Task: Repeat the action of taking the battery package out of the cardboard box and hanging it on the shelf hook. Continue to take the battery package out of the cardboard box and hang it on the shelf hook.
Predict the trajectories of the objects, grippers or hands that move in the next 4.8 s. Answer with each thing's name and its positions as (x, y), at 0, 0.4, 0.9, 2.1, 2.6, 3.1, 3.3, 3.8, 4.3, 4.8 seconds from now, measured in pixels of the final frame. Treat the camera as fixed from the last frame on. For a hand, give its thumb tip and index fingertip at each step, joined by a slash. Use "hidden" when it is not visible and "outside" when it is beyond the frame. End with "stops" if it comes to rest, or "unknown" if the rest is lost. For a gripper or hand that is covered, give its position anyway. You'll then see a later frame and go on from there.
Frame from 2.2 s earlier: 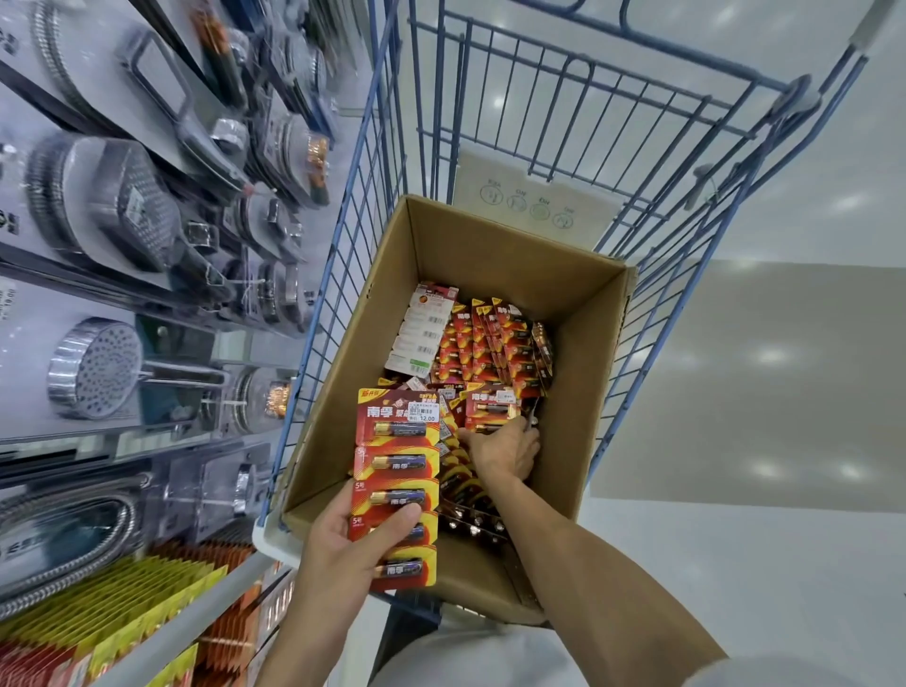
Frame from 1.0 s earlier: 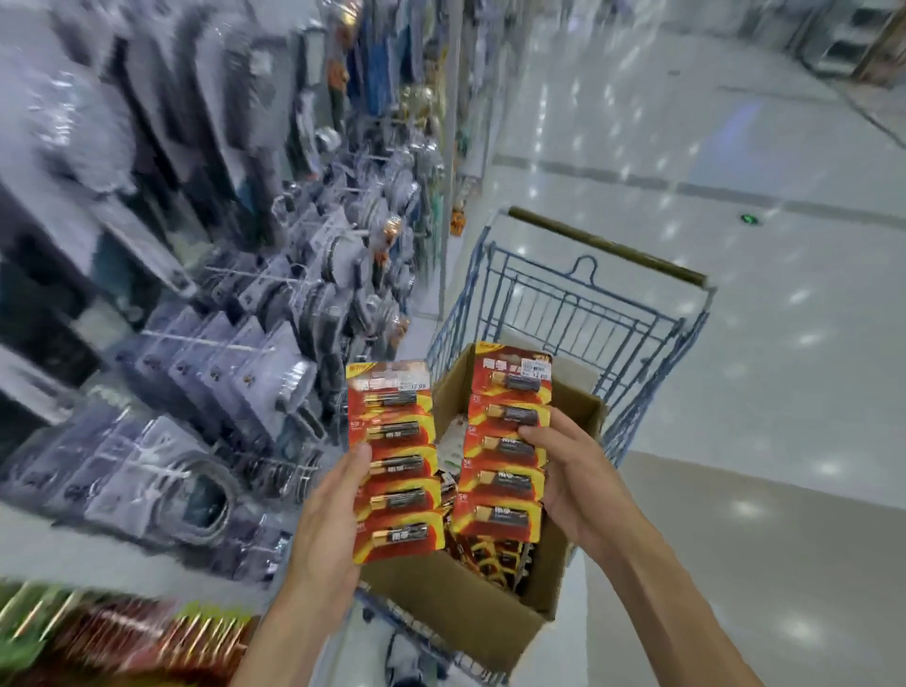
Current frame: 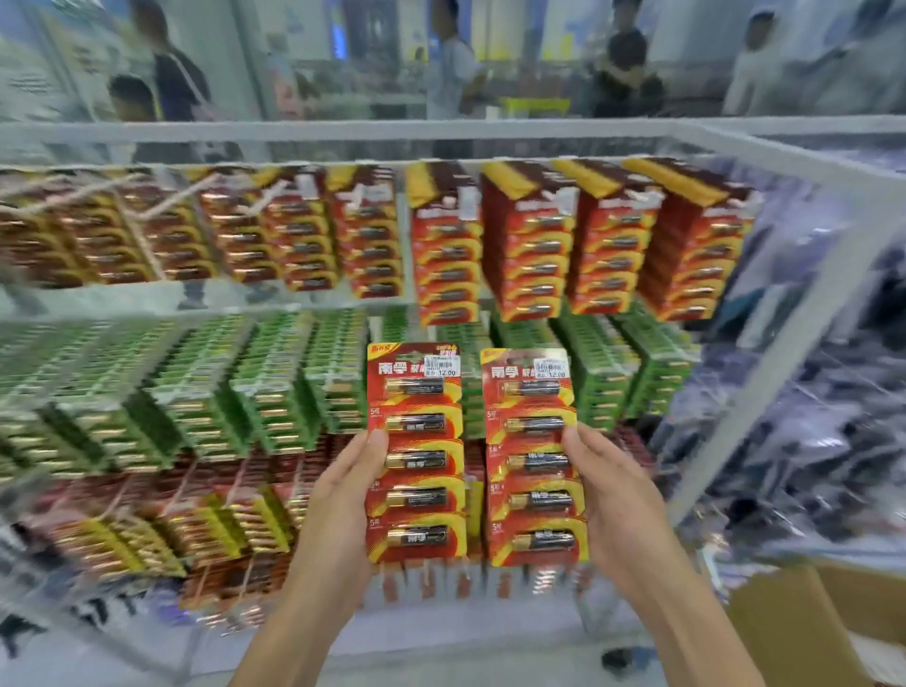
red and yellow battery pack: (416, 453) (127, 426) (112, 352) (269, 245) (270, 238) (274, 237) (270, 234) (270, 234) hidden hidden
red and yellow battery pack: (534, 456) (336, 413) (341, 367) (379, 301) (369, 270) (381, 258) (378, 256) (379, 255) (379, 255) hidden
left hand: (388, 431)/(405, 423) (104, 409)/(156, 398) (105, 334)/(162, 335) (253, 233)/(279, 238) (256, 232)/(277, 241) (259, 242)/(270, 241) (239, 256)/(248, 253) (232, 376)/(258, 374) (436, 513)/(452, 519) (710, 646)/(730, 664)
right hand: (563, 430)/(531, 424) (333, 387)/(318, 378) (329, 332)/(321, 327) (377, 264)/(360, 259) (373, 243)/(352, 247) (389, 238)/(380, 245) (385, 250)/(390, 248) (380, 353)/(391, 342) (577, 607)/(584, 593) outside

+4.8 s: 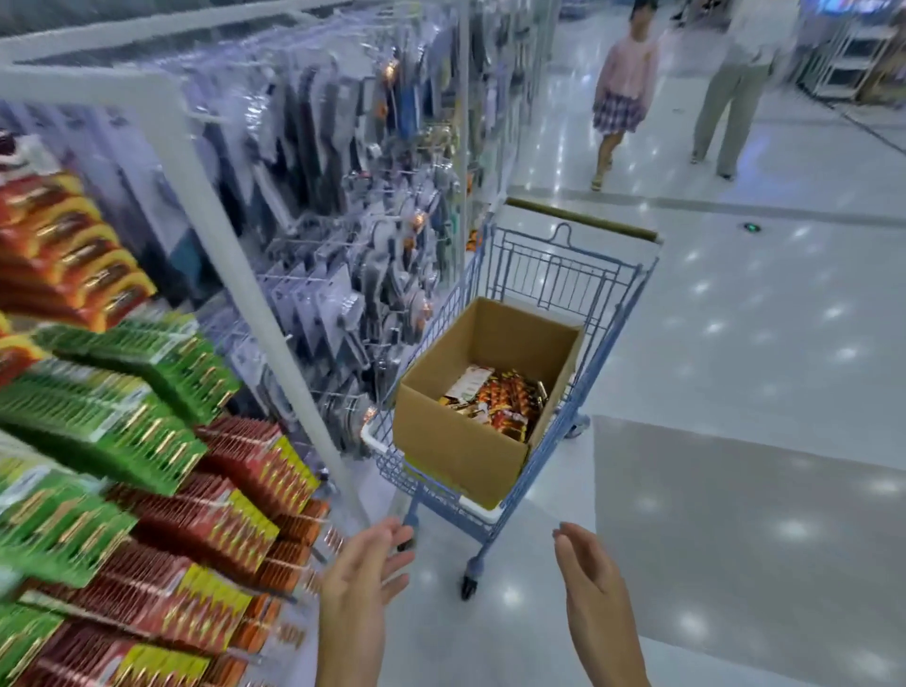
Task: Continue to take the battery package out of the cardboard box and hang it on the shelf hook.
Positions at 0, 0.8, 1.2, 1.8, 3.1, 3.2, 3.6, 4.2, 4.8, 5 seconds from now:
red and yellow battery pack: hidden hidden hidden hidden hidden hidden (466, 420) (478, 380) (443, 359) (436, 363)
left hand: (384, 532)/(402, 524) (448, 371)/(459, 369) (462, 363)/(466, 363) (473, 412)/(459, 426) (495, 410)/(447, 416) (494, 410)/(449, 420) (493, 401)/(447, 439) (496, 366)/(462, 378) (456, 356)/(442, 354) (446, 363)/(436, 357)
right hand: (553, 539)/(549, 527) (553, 396)/(552, 399) (546, 376)/(542, 375) (542, 364)/(538, 365) (544, 361)/(539, 362) (543, 360)/(539, 361) (546, 360)/(541, 360) (535, 357)/(532, 356) (503, 418)/(503, 421) (498, 429)/(501, 436)

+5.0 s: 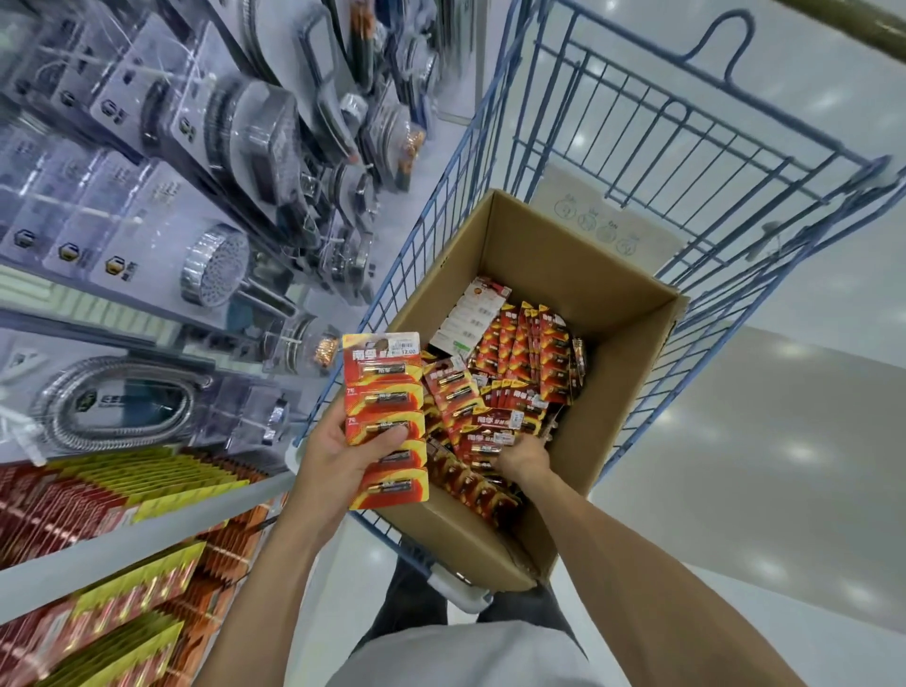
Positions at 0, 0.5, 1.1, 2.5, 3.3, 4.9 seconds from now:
red and yellow battery pack: (385, 421) (374, 412) (303, 494) hidden hidden hidden
red and yellow battery pack: (491, 443) (500, 436) (533, 513) hidden hidden hidden
left hand: (403, 431)/(387, 394) (381, 427)/(374, 389) (257, 574)/(275, 483) unknown
right hand: (498, 447)/(503, 450) (522, 409)/(513, 410) (617, 463)/(545, 428) unknown

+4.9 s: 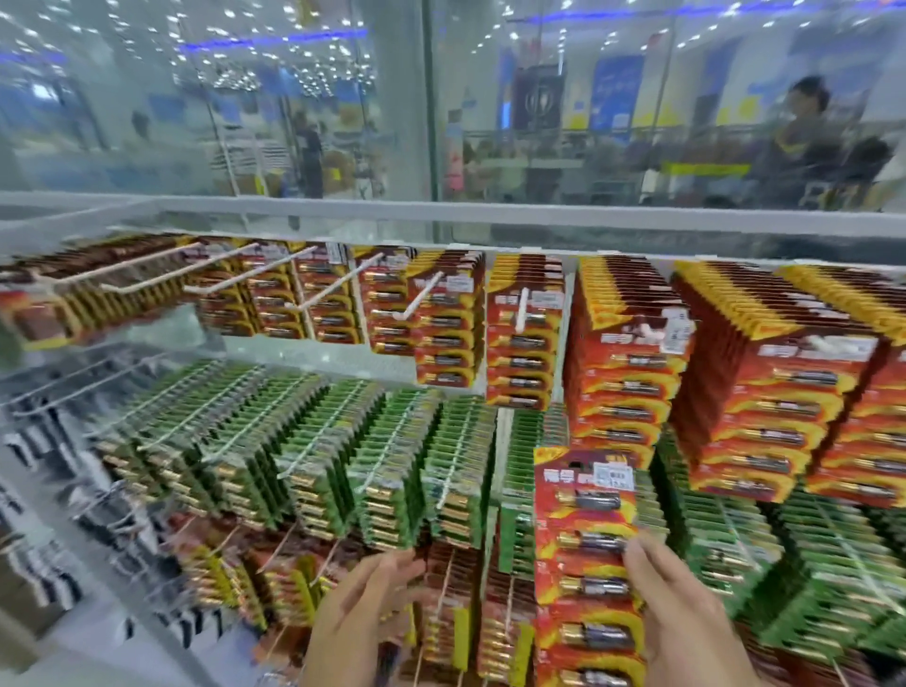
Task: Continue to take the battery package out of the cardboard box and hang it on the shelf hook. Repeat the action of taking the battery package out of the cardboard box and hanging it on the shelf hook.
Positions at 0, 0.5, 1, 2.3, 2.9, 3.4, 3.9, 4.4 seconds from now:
red and yellow battery pack: hidden (382, 411) (408, 395) (431, 333) hidden hidden hidden hidden

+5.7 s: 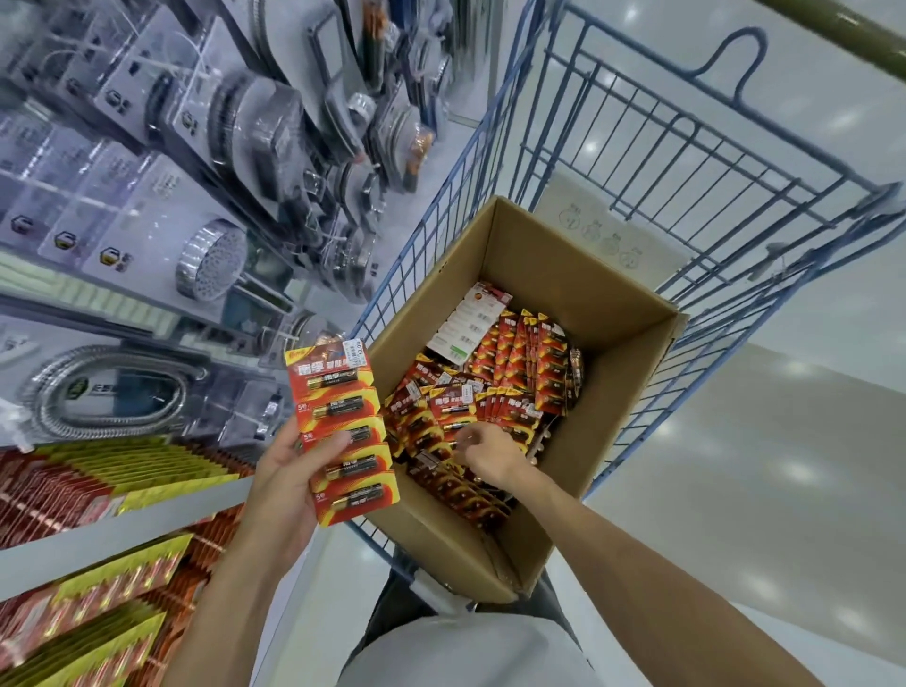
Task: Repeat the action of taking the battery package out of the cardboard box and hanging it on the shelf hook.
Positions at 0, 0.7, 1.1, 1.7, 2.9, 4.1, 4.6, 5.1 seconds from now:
red and yellow battery pack: (341, 431) (339, 443) (343, 426) (139, 580) hidden hidden hidden hidden
red and yellow battery pack: (460, 425) (451, 419) (473, 392) (358, 583) hidden hidden hidden hidden
left hand: (347, 436)/(345, 400) (328, 433)/(332, 414) (306, 402)/(339, 388) (31, 602)/(116, 532) unknown
right hand: (462, 452)/(459, 441) (436, 424)/(435, 424) (499, 387)/(494, 371) (427, 533)/(392, 481) unknown

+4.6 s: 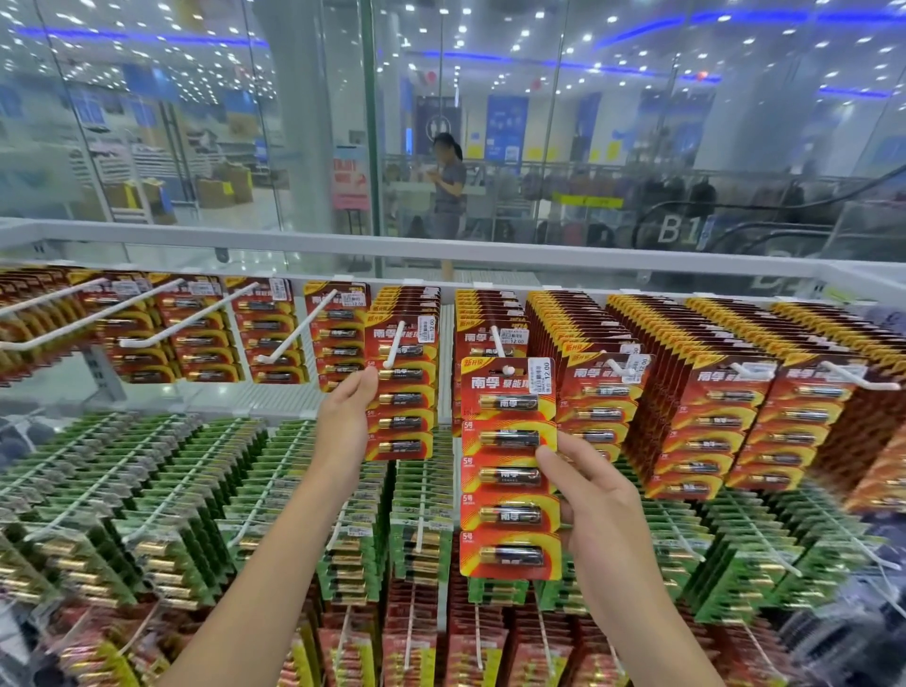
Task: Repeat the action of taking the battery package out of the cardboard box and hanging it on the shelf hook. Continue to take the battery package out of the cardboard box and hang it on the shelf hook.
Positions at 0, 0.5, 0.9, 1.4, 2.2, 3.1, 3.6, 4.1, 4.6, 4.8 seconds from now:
red and yellow battery pack: (508, 469) (486, 405) (487, 394) (486, 384) hidden hidden hidden hidden hidden hidden
left hand: (371, 367)/(394, 373) (371, 367)/(389, 373) (360, 389)/(369, 383) (422, 567)/(443, 555) outside outside outside outside outside outside
right hand: (539, 446)/(528, 429) (513, 393)/(501, 385) (518, 403)/(513, 395) (568, 557)/(559, 537) outside outside outside outside outside outside

